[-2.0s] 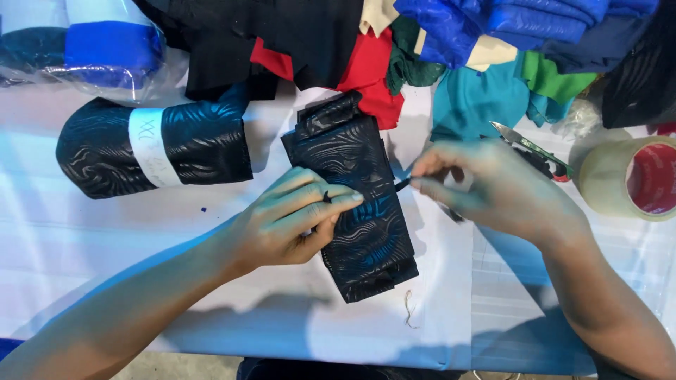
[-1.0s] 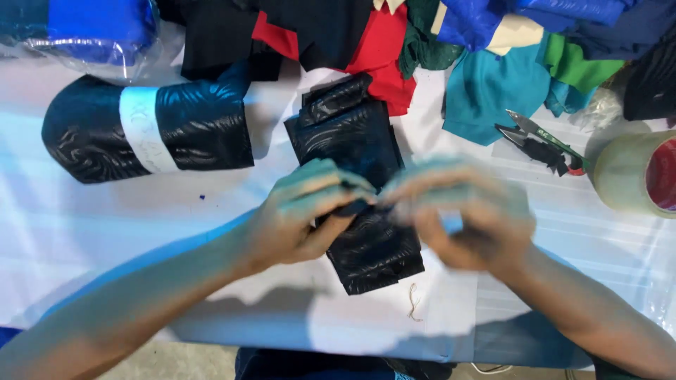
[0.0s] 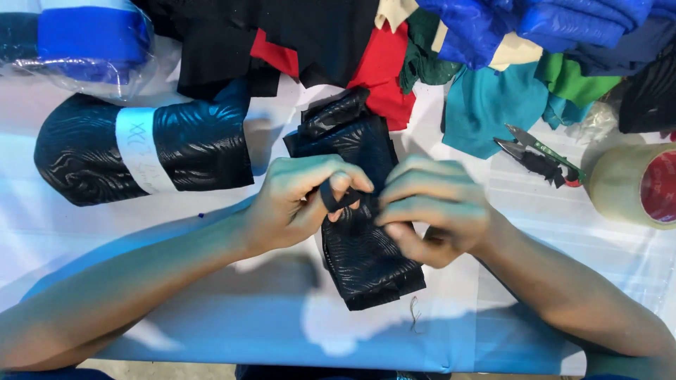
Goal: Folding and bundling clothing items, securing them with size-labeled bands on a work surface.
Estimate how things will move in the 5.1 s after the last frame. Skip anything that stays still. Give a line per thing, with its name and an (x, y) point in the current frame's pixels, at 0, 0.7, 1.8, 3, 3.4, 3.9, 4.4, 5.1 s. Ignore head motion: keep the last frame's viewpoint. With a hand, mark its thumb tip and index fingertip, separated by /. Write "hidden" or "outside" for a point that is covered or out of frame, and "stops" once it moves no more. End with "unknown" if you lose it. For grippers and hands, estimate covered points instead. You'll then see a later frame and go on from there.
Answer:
thin black fabric tie: (343, 198) (355, 198) (367, 205) (370, 202) (367, 199) (363, 195) (365, 211) (362, 208)
left hand: (344, 172)/(364, 188) (363, 235)/(385, 202) (343, 230)/(347, 225) (359, 189)/(358, 189) (365, 217)/(371, 206) (348, 189)/(364, 172) (367, 215)/(365, 192) (355, 214)/(361, 209)
right hand: (381, 221)/(381, 229) (377, 178)/(356, 174) (401, 173)/(425, 187) (379, 214)/(404, 227) (372, 224)/(362, 216) (373, 206)/(373, 185) (378, 213)/(371, 200) (365, 196)/(361, 177)

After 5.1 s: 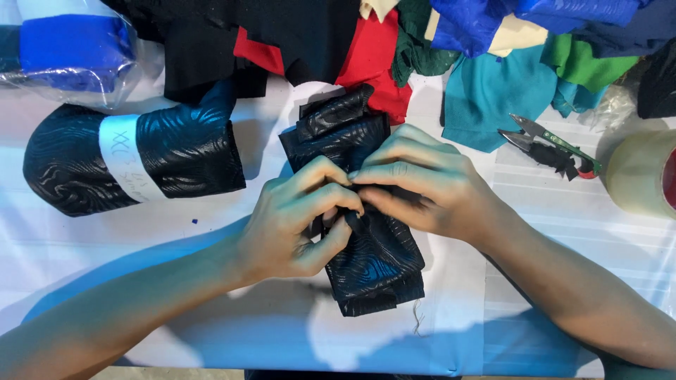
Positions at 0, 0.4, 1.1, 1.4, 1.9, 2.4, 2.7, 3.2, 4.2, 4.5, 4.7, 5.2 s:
folded black patterned fabric bundle: (357, 203) (358, 202) (356, 202) (357, 200) (360, 199) (360, 198) (359, 198) (363, 201) (355, 166) (355, 168) (367, 185) (376, 195)
thin black fabric tie: (354, 209) (354, 208) (343, 205) (347, 208) (360, 205) (355, 212) (359, 200) (370, 203) hidden hidden hidden hidden
left hand: (349, 215)/(355, 210) (350, 215)/(358, 211) (338, 193)/(345, 190) (346, 205)/(355, 198) (349, 214)/(362, 200) (348, 209)/(351, 205) (331, 226)/(312, 229) (359, 267)/(336, 240) (292, 138)/(291, 97) (244, 108)/(300, 89) (298, 127)/(315, 110) (339, 237)/(316, 110)
right hand: (358, 196)/(352, 176) (361, 190)/(366, 181) (358, 211)/(347, 205) (350, 205)/(364, 192) (359, 193)/(356, 175) (361, 223)/(370, 201) (377, 181)/(397, 177) (420, 121)/(436, 137) (427, 205)/(438, 196) (419, 249)/(411, 225) (427, 260)/(406, 227) (390, 200)/(379, 174)

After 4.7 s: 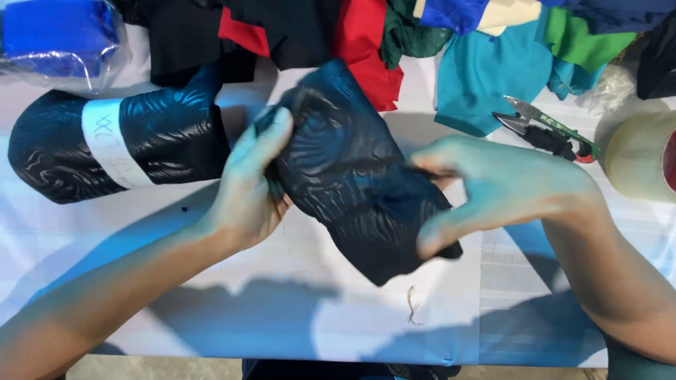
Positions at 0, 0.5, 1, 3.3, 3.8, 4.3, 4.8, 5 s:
folded black patterned fabric bundle: (359, 174) (367, 182) (322, 255) (139, 231) stops
folded blue patterned fabric: hidden hidden hidden outside (522, 45) (405, 102) (411, 172) (407, 171)
white fabric tie strip: hidden hidden hidden hidden outside (408, 114) (426, 186) (422, 175)
left hand: (289, 117)/(307, 100) (325, 223)/(297, 92) (284, 281)/(280, 229) (398, 150)/(404, 129) (347, 110)/(405, 116) (399, 134)/(425, 100) (420, 172)/(435, 143) (388, 136)/(424, 142)
right hand: (418, 249)/(400, 217) (380, 188)/(370, 163) (355, 287)/(343, 231) (506, 25)/outside (631, 45)/outside (462, 225)/(500, 134) (426, 170)/(465, 137) (407, 158)/(410, 104)

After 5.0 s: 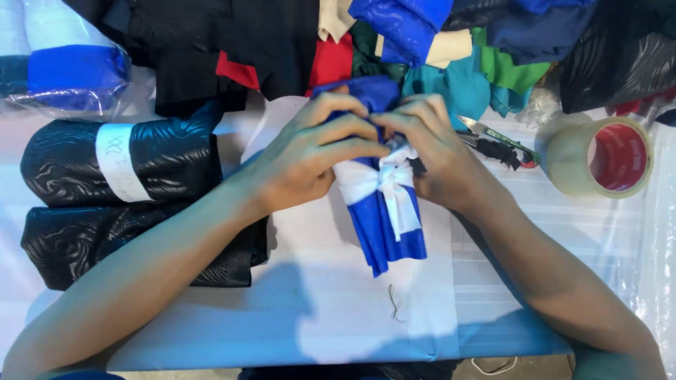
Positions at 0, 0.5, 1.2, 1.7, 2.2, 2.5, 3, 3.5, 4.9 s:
folded blue patterned fabric: (375, 174) (379, 183) (379, 183) (380, 181) (387, 177) (394, 177) stops
white fabric tie strip: (389, 177) (388, 189) (388, 189) (390, 187) (395, 187) (385, 188) (397, 160) (435, 170) (437, 165)
left hand: (358, 146)/(386, 148) (381, 199)/(374, 190) (381, 200)/(373, 197) (387, 207)/(386, 203) (387, 203)/(384, 177) (375, 193)/(373, 187) (361, 188)/(363, 191) (364, 169)/(381, 176) (372, 174)/(388, 166)
right hand: (376, 165)/(374, 119) (408, 179)/(405, 172) (399, 173)/(397, 168) (397, 172)/(395, 170) (446, 116)/(445, 126) (399, 188)/(404, 179) (449, 145)/(450, 130) (489, 146)/(461, 148) (447, 117)/(465, 111)

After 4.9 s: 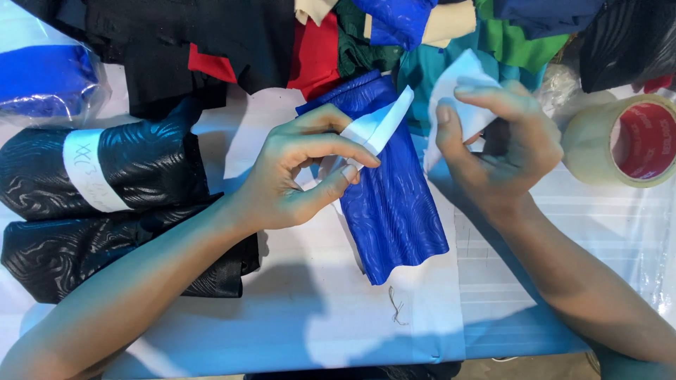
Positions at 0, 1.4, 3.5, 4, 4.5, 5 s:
folded black patterned fabric bundle: (118, 251) (118, 251) (118, 251) (140, 265) (155, 255) (268, 158)
black fabric roll with white XXL band: (93, 171) (93, 171) (464, 24) hidden hidden hidden
folded blue patterned fabric: (382, 179) (375, 180) (370, 197) stops
white fabric tie strip: (435, 158) (495, 106) stops
left hand: (359, 174)/(378, 164) (339, 126)/(330, 104) (287, 146)/(271, 99) (195, 249)/(182, 180) (194, 227)/(208, 208) (205, 93)/(222, 93)
right hand: (444, 104)/(465, 97) (369, 171)/(404, 133) (468, 42)/(480, 4) unknown

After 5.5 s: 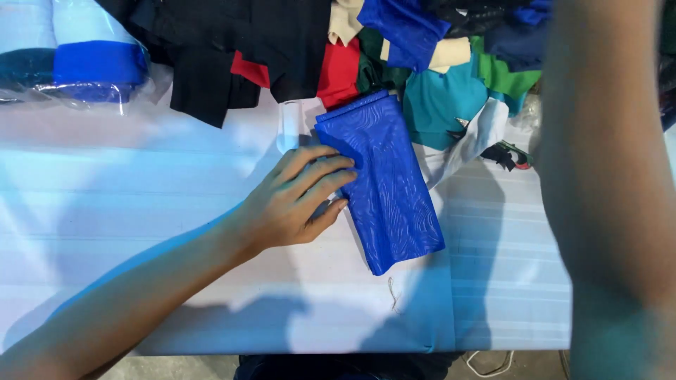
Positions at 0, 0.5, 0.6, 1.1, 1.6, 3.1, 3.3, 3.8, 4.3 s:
folded blue patterned fabric: (382, 182) (382, 182) (382, 182) (376, 180) (314, 156) (296, 176) (297, 171) (251, 151) (257, 152)
folded blue patterned fabric: hidden hidden hidden hidden hidden (342, 151) (373, 138) (368, 150) (374, 153)
white fabric tie strip: (454, 156) (291, 125) (290, 126) (470, 127) stops
left hand: (347, 200)/(359, 179) (347, 202)/(366, 194) (347, 195)/(359, 194) (340, 218)/(335, 206) (307, 227)/(316, 216) (291, 189)/(302, 203) (275, 182)/(278, 199) (219, 149)/(227, 126) (229, 149)/(239, 141)
right hand: (477, 99)/(515, 69) (383, 78)/(402, 72) (361, 139)/(382, 130) (380, 164)/(412, 156) (322, 235)/(321, 174) (347, 182)/(357, 153) (389, 146)/(393, 138) (361, 153)/(395, 101) (391, 123)/(401, 104)

